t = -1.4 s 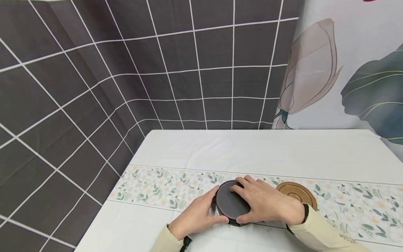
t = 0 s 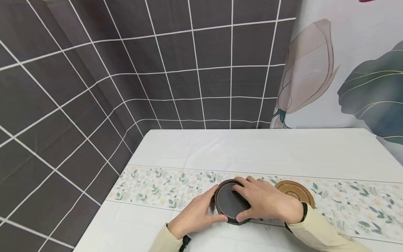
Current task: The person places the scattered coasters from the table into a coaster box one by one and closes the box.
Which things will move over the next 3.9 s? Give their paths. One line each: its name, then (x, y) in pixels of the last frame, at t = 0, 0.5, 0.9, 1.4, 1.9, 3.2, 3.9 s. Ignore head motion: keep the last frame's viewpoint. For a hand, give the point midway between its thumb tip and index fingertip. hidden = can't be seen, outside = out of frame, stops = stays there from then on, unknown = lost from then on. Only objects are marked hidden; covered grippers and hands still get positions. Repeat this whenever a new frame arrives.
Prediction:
round wooden lid: (295, 197) (295, 197) (295, 197) (295, 197) (295, 197) (291, 199) (286, 195)
right hand: (237, 205) (239, 194) (254, 189) (273, 190) (284, 190) (283, 201) (280, 194)

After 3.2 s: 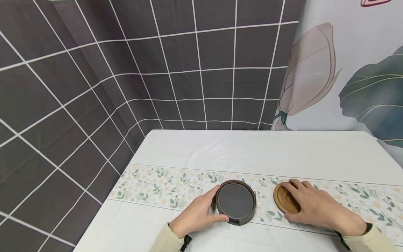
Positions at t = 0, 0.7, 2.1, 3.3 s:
round wooden lid: (292, 200) (287, 195) (257, 190) (235, 199)
right hand: (284, 202) (281, 195) (251, 192) (230, 203)

